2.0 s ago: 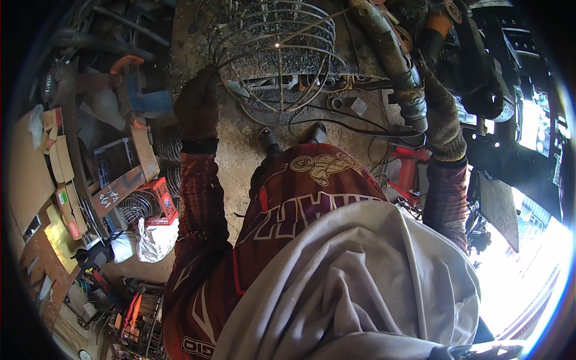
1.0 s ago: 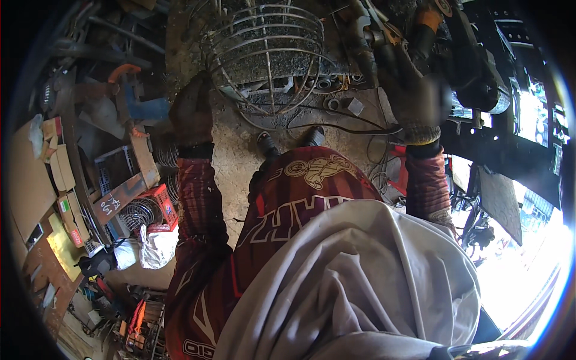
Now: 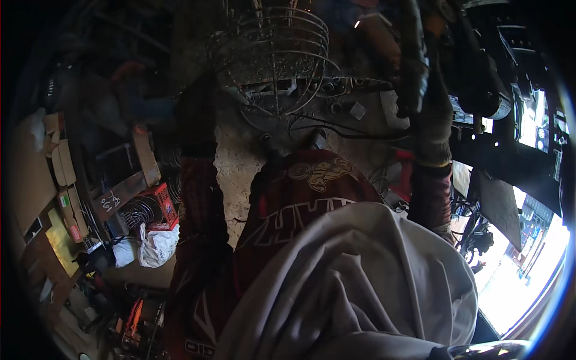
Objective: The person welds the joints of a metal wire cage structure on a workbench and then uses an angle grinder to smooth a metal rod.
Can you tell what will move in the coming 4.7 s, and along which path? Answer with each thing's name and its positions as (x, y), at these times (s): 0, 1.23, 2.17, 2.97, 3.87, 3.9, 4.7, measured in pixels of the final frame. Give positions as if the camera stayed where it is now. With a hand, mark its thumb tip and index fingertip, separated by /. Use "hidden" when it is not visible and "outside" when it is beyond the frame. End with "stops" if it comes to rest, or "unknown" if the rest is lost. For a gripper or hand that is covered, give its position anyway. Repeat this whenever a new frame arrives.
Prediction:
stick welding electrode holder: (413, 56) (390, 66) (401, 66) (397, 68) (406, 64) (406, 64) (393, 70)
right hand: (421, 87)/(425, 60) (400, 104)/(403, 68) (411, 102)/(408, 70) (399, 107)/(401, 70) (405, 102)/(405, 65) stops

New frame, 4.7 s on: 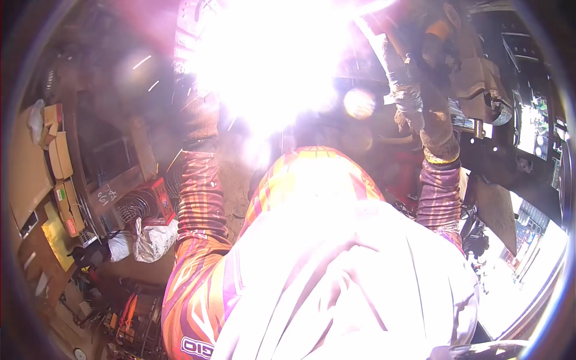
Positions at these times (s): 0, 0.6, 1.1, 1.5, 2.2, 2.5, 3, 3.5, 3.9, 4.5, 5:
stick welding electrode holder: (398, 72) (398, 71) (399, 71) (399, 72) (406, 66) (398, 69) (396, 71) (398, 73) (396, 69) (450, 82) (527, 191)
right hand: (410, 102)/(413, 66) (410, 105)/(414, 68) (408, 102)/(411, 68) (425, 103)/(411, 73) (410, 100)/(406, 74) (405, 101)/(407, 71) (406, 100)/(402, 72) (425, 104)/(407, 68) (403, 103)/(406, 70) (438, 121)/(437, 93) (501, 182)/(507, 176)

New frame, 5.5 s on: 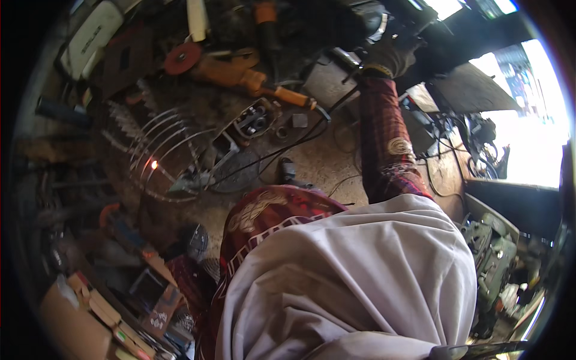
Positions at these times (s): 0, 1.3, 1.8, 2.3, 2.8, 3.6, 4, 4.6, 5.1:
short thin metal rod: hidden hidden hidden hidden hidden (199, 99) (200, 101) (182, 160) (181, 173)
left hand: (155, 206)/(145, 200) (156, 198)/(149, 194) (158, 199)/(152, 195) (159, 198)/(153, 195) (157, 206)/(149, 199) (227, 223)/(220, 218) (237, 221)/(231, 215) (220, 185)/(215, 179) (207, 212)/(192, 203)
right hand: (384, 30)/(408, 34) (218, 128)/(216, 116) (216, 127)/(212, 115) (219, 127)/(214, 115) (237, 134)/(236, 115) (217, 120)/(223, 114) (213, 121)/(226, 117) (234, 199)/(230, 191) (213, 137)/(205, 125)

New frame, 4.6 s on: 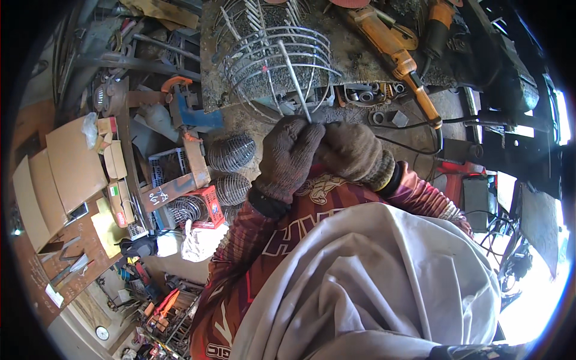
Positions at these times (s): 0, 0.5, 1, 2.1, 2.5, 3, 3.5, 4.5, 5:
short thin metal rod: (295, 83) (286, 93) (300, 71) (296, 77) (297, 74) (298, 74) (297, 75) (292, 91) (305, 91)
left hand: (315, 130)/(314, 121) (286, 146)/(277, 127) (291, 130)/(284, 109) (299, 135)/(289, 129) (306, 126)/(293, 130) (302, 129)/(290, 113) (302, 125)/(290, 109) (293, 115)/(285, 105) (300, 108)/(286, 102)
right hand: (318, 151)/(318, 140) (334, 82)/(333, 66) (331, 81)/(326, 65) (332, 79)/(326, 65) (332, 81)/(326, 67) (334, 80)/(328, 69) (334, 80)/(329, 67) (464, 127)/(469, 115) (477, 106)/(480, 111)

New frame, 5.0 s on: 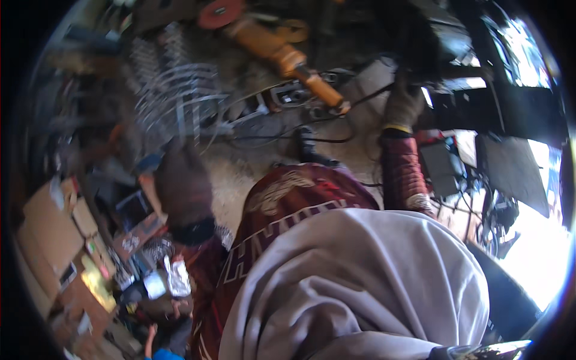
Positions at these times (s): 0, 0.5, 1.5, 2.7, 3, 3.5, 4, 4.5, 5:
stick welding electrode holder: hidden (464, 80) (289, 53) (282, 64) (279, 65) (275, 67) (273, 67) (275, 70) (281, 67)
short thin metal rod: (196, 121) (187, 115) (183, 118) (184, 121) (184, 119) (184, 120) hidden hidden hidden
left hand: (192, 140)/(184, 137) (197, 137)/(189, 140) (194, 152)/(187, 147) (191, 149)/(184, 139) (192, 149)/(184, 137) (193, 147)/(184, 138) (194, 151)/(185, 146) (195, 159)/(183, 152) (194, 156)/(184, 144)
right hand: (400, 73)/(407, 77) (453, 76)/(460, 65) (327, 64)/(306, 58) (317, 74)/(300, 70) (314, 75)/(299, 70) (316, 83)/(293, 72) (306, 77)/(287, 73) (306, 80)/(293, 77) (312, 95)/(295, 69)

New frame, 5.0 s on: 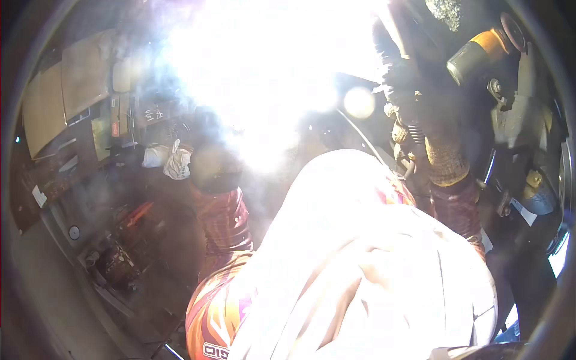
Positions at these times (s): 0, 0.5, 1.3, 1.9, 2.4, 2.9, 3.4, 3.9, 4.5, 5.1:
stick welding electrode holder: (389, 70) (385, 70) (379, 72) (384, 72) (373, 75) (380, 78) (401, 74) (391, 71) (395, 71) (407, 73)
short thin metal rod: hidden (260, 55) (259, 61) (262, 56) (262, 56) (263, 56) (264, 56) (262, 56) (263, 70) (294, 51)
left hand: (248, 98)/(245, 81) (247, 95)/(249, 82) (248, 95)/(248, 85) (251, 94)/(250, 74) (249, 97)/(248, 84) (254, 98)/(249, 80) (252, 95)/(249, 77) (248, 102)/(250, 93) (254, 105)/(253, 87) (283, 78)/(285, 72)
right hand: (398, 119)/(401, 83) (401, 112)/(395, 76) (394, 116)/(391, 88) (391, 117)/(394, 77) (402, 116)/(393, 83) (393, 115)/(396, 80) (426, 108)/(400, 86) (417, 120)/(401, 87) (420, 119)/(407, 83) (434, 117)/(418, 83)

